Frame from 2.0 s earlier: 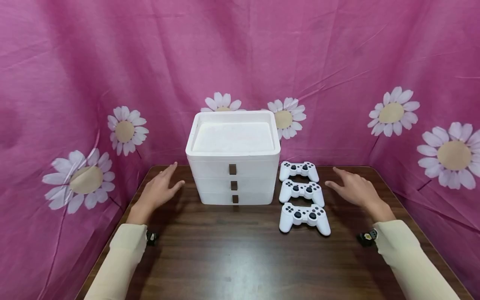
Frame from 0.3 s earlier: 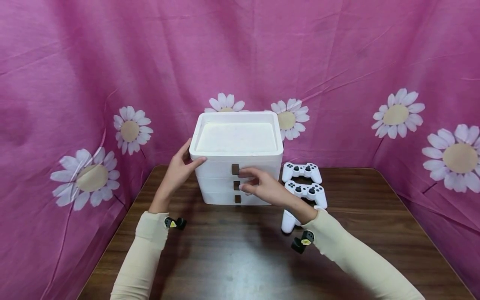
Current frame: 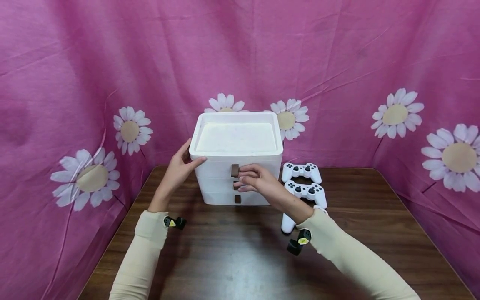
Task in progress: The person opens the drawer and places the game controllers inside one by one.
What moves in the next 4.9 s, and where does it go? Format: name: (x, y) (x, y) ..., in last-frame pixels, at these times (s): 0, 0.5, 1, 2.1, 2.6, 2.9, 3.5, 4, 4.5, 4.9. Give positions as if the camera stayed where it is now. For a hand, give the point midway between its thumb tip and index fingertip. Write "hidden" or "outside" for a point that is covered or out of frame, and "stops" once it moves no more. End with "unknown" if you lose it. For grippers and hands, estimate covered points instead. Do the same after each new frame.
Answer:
white plastic drawer with brown pull tab: (235, 169) (236, 169) (236, 171) (235, 194) (234, 204) (233, 208) stops
right hand: (244, 175) (236, 170) (236, 175) (236, 203) (234, 216) (232, 221) (249, 214) (301, 183) (304, 215) (308, 222)

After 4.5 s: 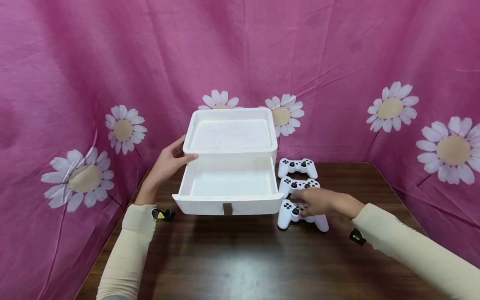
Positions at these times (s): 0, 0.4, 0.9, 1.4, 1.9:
white game controller: (303, 212) (303, 212) (306, 201) (318, 161) (313, 125)
right hand: (300, 210) (303, 217) (307, 206) (318, 161) (313, 125)

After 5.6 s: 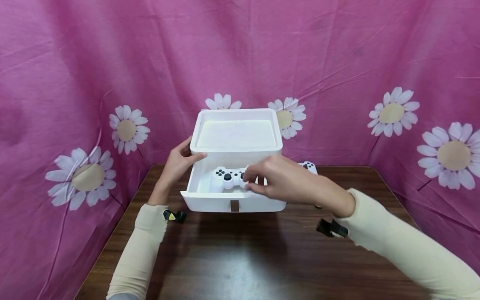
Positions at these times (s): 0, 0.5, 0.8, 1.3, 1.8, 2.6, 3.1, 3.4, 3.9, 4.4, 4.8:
white plastic drawer with brown pull tab: (235, 204) (235, 204) (235, 204) (235, 204) (234, 204) (235, 189) (236, 171) (236, 167) stops
right hand: (250, 189) (248, 219) (245, 221) (237, 224) (233, 212) (233, 194) (234, 176) (235, 171) (235, 167) (245, 175) (243, 187)

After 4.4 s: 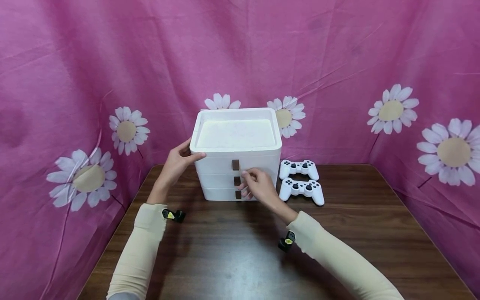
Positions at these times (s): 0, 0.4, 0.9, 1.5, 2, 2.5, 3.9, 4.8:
white plastic drawer with brown pull tab: (237, 181) (237, 181) (237, 181) (236, 181) (237, 187) (236, 201) (236, 218) (236, 218)
right hand: (245, 174) (243, 186) (238, 185) (237, 183) (237, 191) (236, 208) (241, 228) (283, 187)

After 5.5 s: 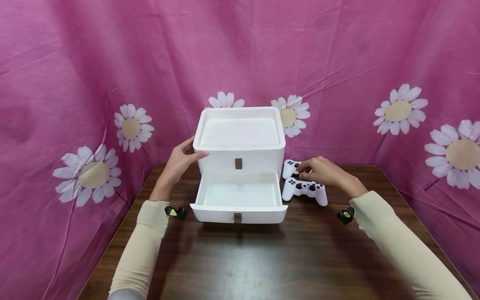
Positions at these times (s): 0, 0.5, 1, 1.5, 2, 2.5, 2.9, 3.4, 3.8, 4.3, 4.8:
white game controller: (305, 188) (305, 188) (305, 189) (306, 190) (306, 190) (306, 189) (310, 183) (315, 177) (313, 176) (305, 176) (292, 173)
right hand: (305, 175) (308, 185) (308, 190) (307, 192) (308, 193) (308, 191) (311, 184) (316, 180) (314, 181) (308, 182) (297, 178)

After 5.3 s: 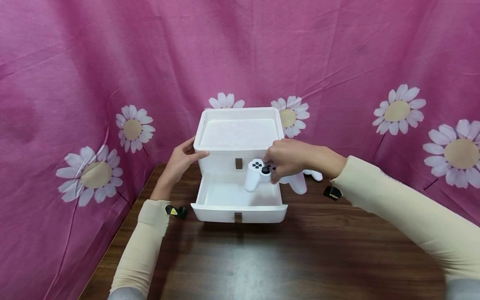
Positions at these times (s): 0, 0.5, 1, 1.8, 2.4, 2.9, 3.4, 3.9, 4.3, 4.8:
white game controller: (275, 173) (260, 177) (248, 180) (244, 188) stops
right hand: (281, 179) (261, 181) (250, 185) (245, 193) (245, 193) (245, 188) (252, 188) (253, 222) (246, 233) (240, 232)

